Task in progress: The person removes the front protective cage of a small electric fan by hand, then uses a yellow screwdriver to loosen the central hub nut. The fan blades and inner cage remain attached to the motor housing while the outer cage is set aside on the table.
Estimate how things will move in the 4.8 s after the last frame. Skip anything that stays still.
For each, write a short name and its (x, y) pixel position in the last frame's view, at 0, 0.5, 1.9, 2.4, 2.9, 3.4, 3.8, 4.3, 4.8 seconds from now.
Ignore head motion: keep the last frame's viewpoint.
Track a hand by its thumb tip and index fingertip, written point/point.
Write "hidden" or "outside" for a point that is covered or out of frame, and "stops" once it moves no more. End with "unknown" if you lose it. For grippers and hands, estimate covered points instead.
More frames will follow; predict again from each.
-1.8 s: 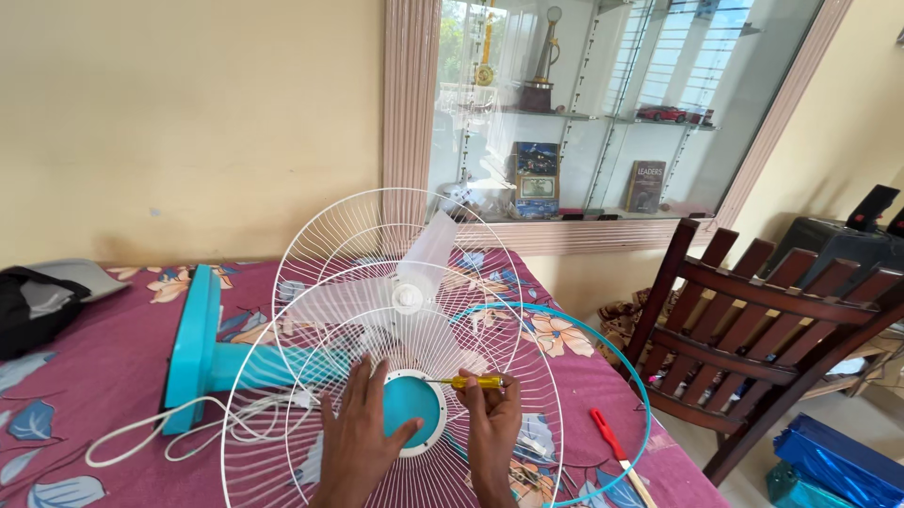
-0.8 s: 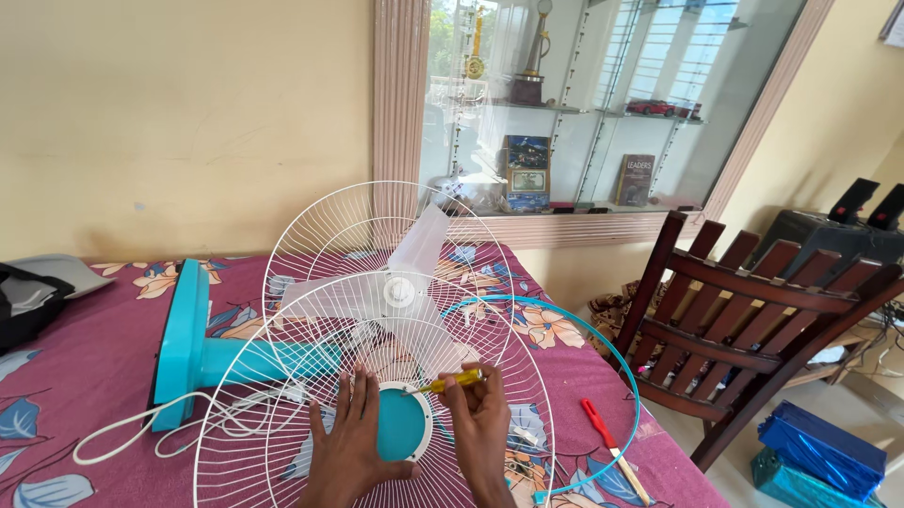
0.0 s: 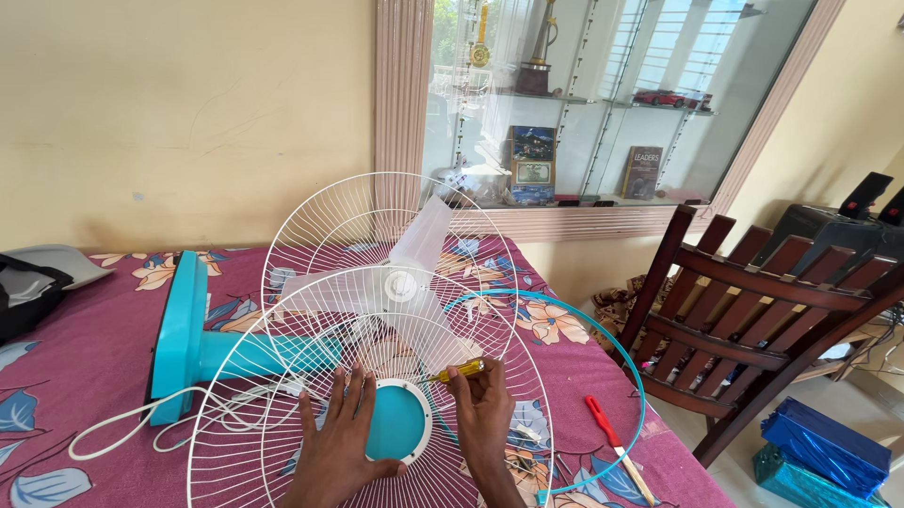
yellow screwdriver: (456, 373) (440, 375) (434, 385) (435, 386) (440, 382) (438, 387) (435, 391) (429, 389) (423, 380)
left hand: (407, 475)/(366, 380) (405, 474)/(365, 380) (406, 474)/(367, 379) (405, 472)/(368, 381) (408, 474)/(369, 382) (362, 393)/(346, 369) (323, 375)/(326, 358) (312, 381)/(311, 367) (306, 379)/(305, 370)
right hand: (453, 370)/(466, 364) (438, 375)/(451, 367) (422, 388)/(437, 379) (428, 389)/(436, 383) (440, 388)/(448, 378) (430, 388)/(442, 382) (425, 394)/(438, 383) (420, 393)/(434, 377) (416, 381)/(428, 367)

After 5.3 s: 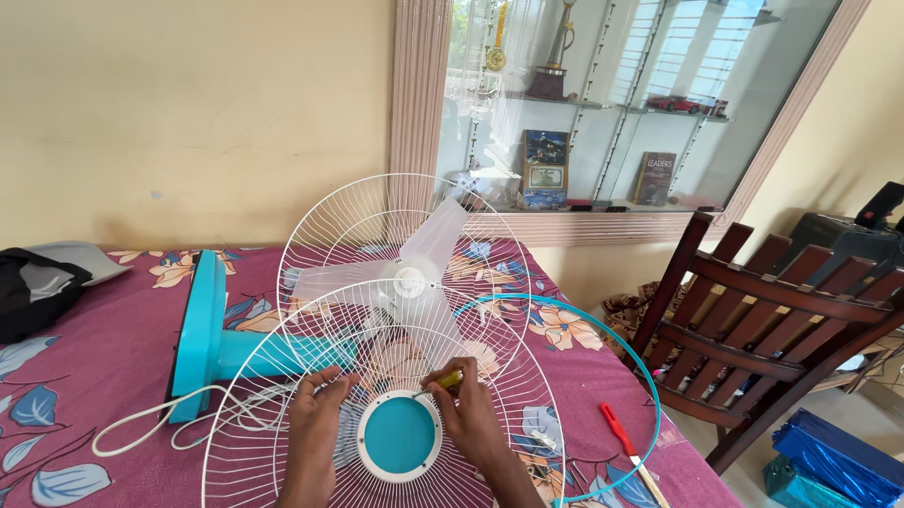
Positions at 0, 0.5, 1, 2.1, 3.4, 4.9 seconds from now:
left hand: (341, 379)/(340, 373) (361, 388)/(351, 383) (358, 388)/(349, 380) (366, 389)/(354, 381) (370, 390)/(357, 386) (358, 387)/(343, 376)

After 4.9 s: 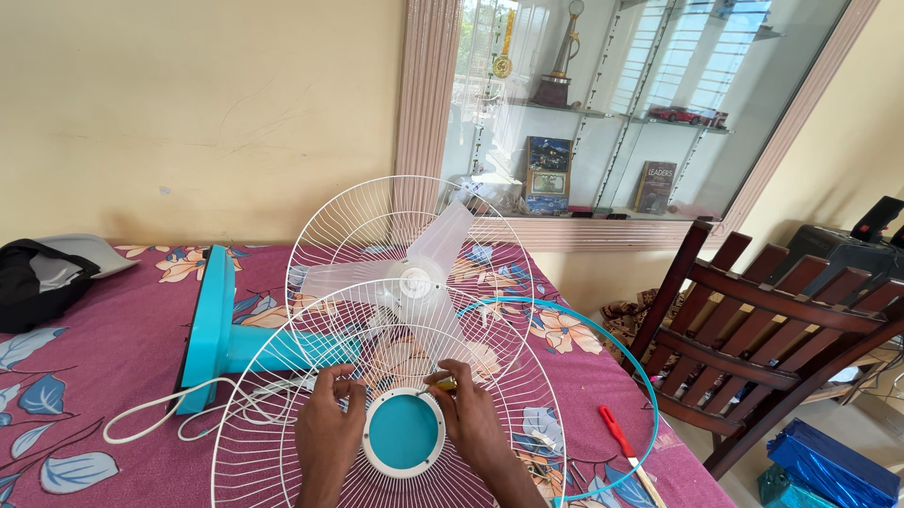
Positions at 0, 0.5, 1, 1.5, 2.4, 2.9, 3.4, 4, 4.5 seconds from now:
yellow screwdriver: (442, 385) (446, 388) (447, 387) (438, 385) (442, 391) (439, 387) (438, 385) (461, 382) (455, 381)
right hand: (435, 389)/(441, 365) (436, 389)/(443, 381) (433, 391)/(452, 376) (433, 385)/(440, 375) (430, 394)/(450, 382) (430, 391)/(443, 381) (437, 386)/(442, 382) (459, 378)/(477, 361) (445, 377)/(467, 365)

